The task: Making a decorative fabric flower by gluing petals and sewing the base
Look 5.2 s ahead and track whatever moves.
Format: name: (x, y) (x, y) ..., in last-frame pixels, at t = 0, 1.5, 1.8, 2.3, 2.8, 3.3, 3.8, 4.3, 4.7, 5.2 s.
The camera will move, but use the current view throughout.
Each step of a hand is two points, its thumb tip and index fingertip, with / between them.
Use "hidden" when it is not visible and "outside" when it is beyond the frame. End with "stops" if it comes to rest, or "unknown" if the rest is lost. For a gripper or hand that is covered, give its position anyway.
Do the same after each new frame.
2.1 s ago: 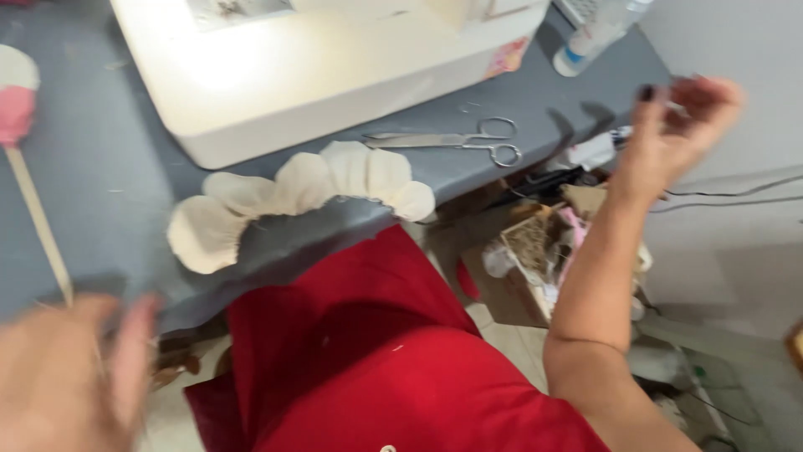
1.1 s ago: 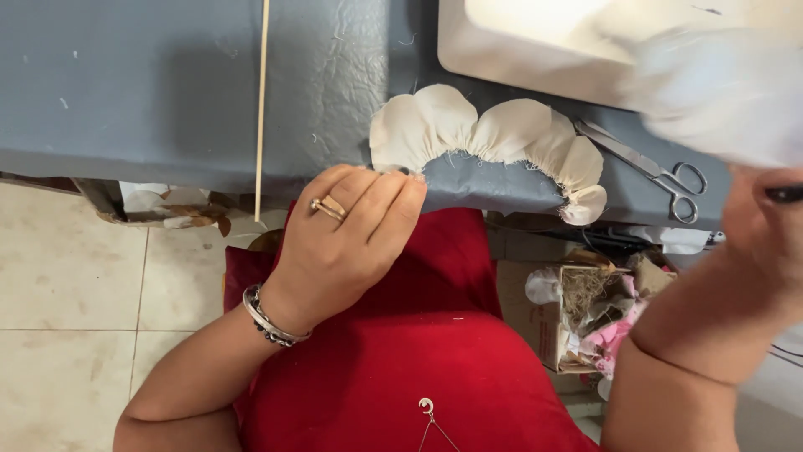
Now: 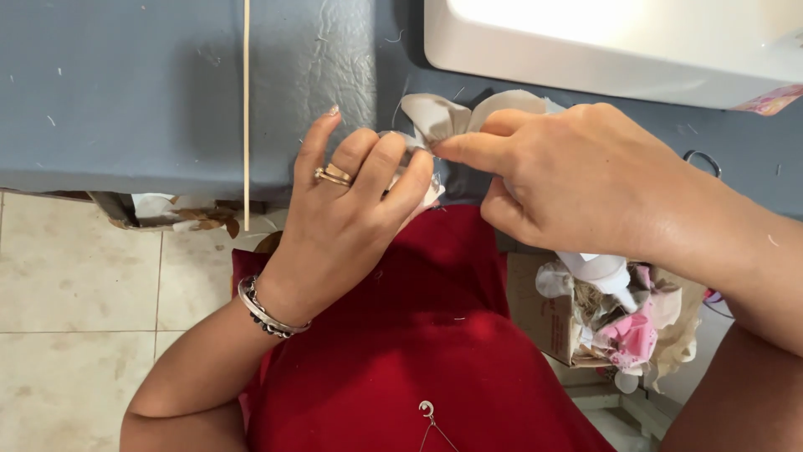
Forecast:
cream fabric petal strip: (483, 110) (407, 141) (390, 148) (406, 142) (406, 138) (445, 115) (447, 118) (454, 121) (418, 127) (407, 140)
clear glue bottle with green label: (600, 270) (523, 127) (475, 82) (517, 77) (516, 78) (572, 52) (578, 73) (651, 67) (544, 66) (531, 89)
left hand: (407, 163)/(417, 162) (409, 202)/(418, 204) (411, 196)/(418, 199) (407, 193)/(416, 197) (397, 190)/(416, 193) (389, 190)/(414, 195) (399, 192)/(420, 194) (402, 203)/(424, 199) stops
right hand: (505, 179)/(451, 154) (466, 85)/(454, 60) (400, 119)/(423, 83) (514, 139)/(451, 79) (494, 166)/(449, 89) (786, 45)/(697, 35) (700, 79)/(619, 39) (613, 74)/(532, 48) (611, 92)/(494, 40) (528, 181)/(462, 85)

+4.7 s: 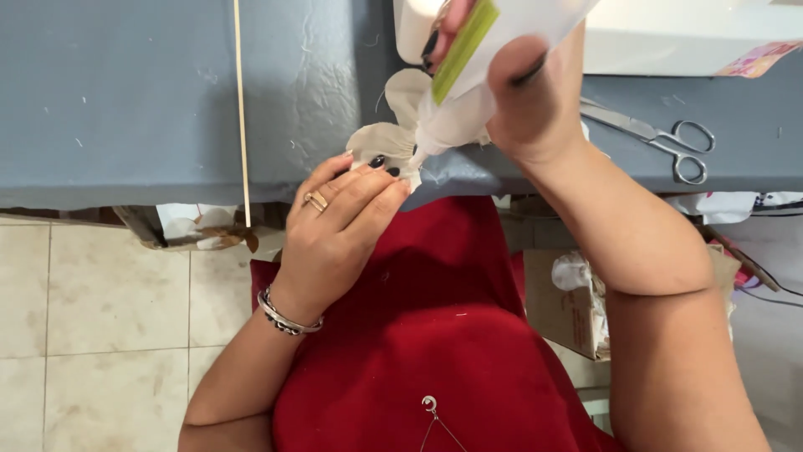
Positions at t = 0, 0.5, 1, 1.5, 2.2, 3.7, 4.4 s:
cream fabric petal strip: (401, 126) (392, 138) (390, 139) stops
clear glue bottle with green label: (496, 53) (484, 76) (471, 85) (463, 83) (460, 87) (441, 106) (466, 62)
left hand: (386, 189)/(407, 186) (384, 192)/(406, 187) (385, 193)/(403, 189) (384, 192)/(402, 189) (383, 192)/(400, 190) (384, 197)/(393, 198) (385, 190)/(400, 188)
right hand: (532, 64)/(450, 35) (478, 154)/(427, 79) (448, 194)/(419, 103) (433, 191)/(420, 100) (426, 204)/(422, 102) (403, 239)/(420, 127) (415, 169)/(430, 69)

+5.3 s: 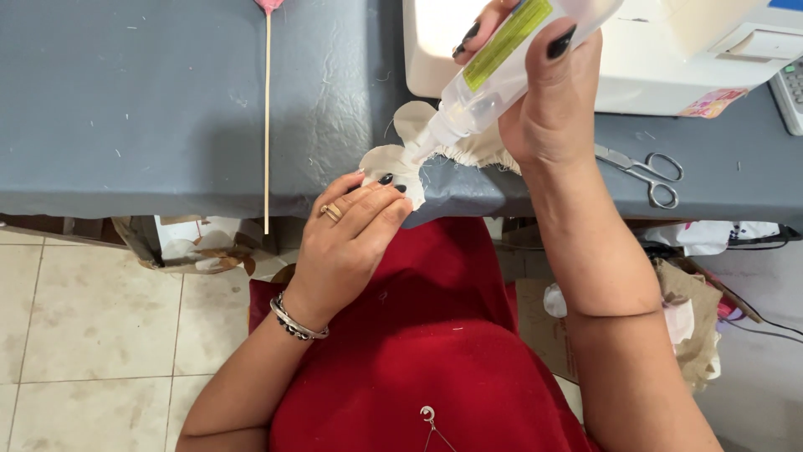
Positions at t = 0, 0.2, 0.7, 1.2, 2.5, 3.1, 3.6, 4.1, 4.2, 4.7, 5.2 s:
cream fabric petal strip: (458, 146) (463, 150) (462, 150) (397, 160) (394, 160) (386, 160) (386, 161) (396, 174) (377, 160) (372, 158) (393, 180)
clear glue bottle with green label: (514, 53) (514, 58) (502, 72) (476, 120) (463, 127) (456, 114) (470, 96) (469, 93) (450, 105) (447, 104) (478, 98)
left hand: (395, 200)/(406, 204) (396, 198)/(405, 203) (396, 198)/(405, 204) (389, 210)/(397, 210) (387, 209)/(395, 209) (379, 206)/(386, 212) (383, 210)/(395, 208) (383, 211)/(396, 206) (380, 211)/(396, 204) (383, 209)/(397, 206) (373, 222)/(383, 225)
right hand: (560, 33)/(500, 15) (542, 57)/(496, 17) (522, 62)/(480, 25) (443, 200)/(449, 102) (414, 225)/(428, 126) (397, 210)/(423, 123) (393, 170)/(435, 101) (371, 153)/(436, 91) (370, 188)/(419, 103) (361, 176)/(422, 114) (371, 148)/(443, 94)

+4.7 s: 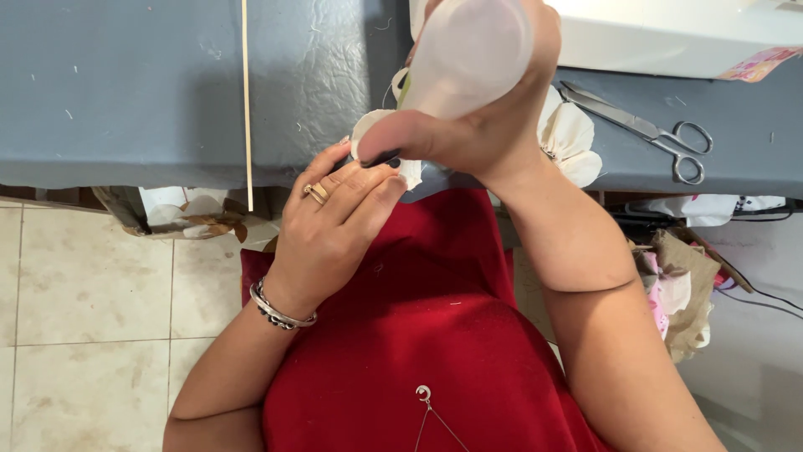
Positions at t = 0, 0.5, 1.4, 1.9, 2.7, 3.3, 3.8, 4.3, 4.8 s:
cream fabric petal strip: (370, 123) (395, 150) (423, 113) (430, 106) (454, 122) (462, 98) (454, 102) (447, 96) (464, 105)
clear glue bottle with green label: (464, 58) (500, 51) (558, 60) (570, 64) (614, 84) (594, 131) (579, 96) (577, 80) (629, 63)
left hand: (382, 183)/(399, 179) (371, 198)/(382, 202) (472, 225)/(405, 134) (490, 233)/(432, 126) (465, 169)/(470, 80) (435, 109)/(444, 108) (434, 108)/(419, 113) (412, 119)/(414, 148) (391, 124)/(404, 156)
right hand: (358, 148)/(432, 71) (370, 112)/(457, 46) (448, 138)/(546, 28) (463, 135)/(572, 10) (560, 149)/(558, 61) (545, 204)/(563, 89) (530, 143)/(547, 63) (534, 119)/(544, 56) (592, 89)/(614, 18)

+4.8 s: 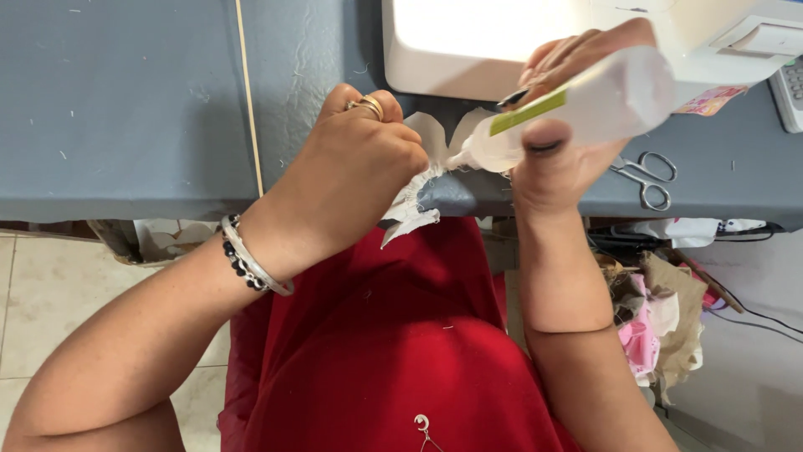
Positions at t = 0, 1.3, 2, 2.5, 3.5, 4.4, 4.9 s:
cream fabric petal strip: (435, 141) (435, 161) (470, 139) (481, 138) (499, 132) (483, 134) (486, 129)
clear glue bottle with green label: (565, 110) (525, 101) (601, 91) (632, 110) (664, 137) (653, 118) (612, 88)
left hand: (369, 158)/(380, 189) (358, 163)/(376, 192) (360, 174)/(377, 198) (355, 161)/(380, 197) (430, 149)/(450, 184) (492, 210)/(515, 192) (508, 192)/(519, 184)
right hand: (529, 135)/(554, 69) (445, 131)/(503, 85) (515, 89)/(578, 66) (547, 127)/(594, 87) (630, 156)/(648, 103) (605, 116)/(637, 92) (563, 83)/(628, 53)

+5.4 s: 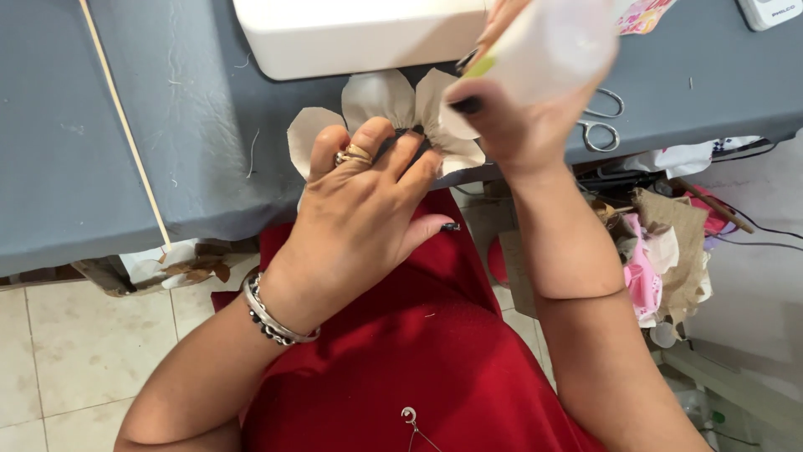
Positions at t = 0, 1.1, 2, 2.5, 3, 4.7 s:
cream fabric petal strip: (381, 104) (387, 100) (385, 109) (387, 112) (385, 112) (398, 118)
clear glue bottle with green label: (537, 60) (585, 54) (539, 79) (595, 45) (520, 90) hidden
left hand: (445, 224)/(426, 164) (458, 246)/(440, 170) (452, 254)/(428, 171) (457, 261)/(422, 182) (451, 260)/(429, 172) (446, 247)/(445, 174)
right hand: (455, 74)/(539, 19) (557, 70)/(555, 30) (462, 111)/(505, 66) (584, 36)/outside (438, 133)/(493, 66) unknown

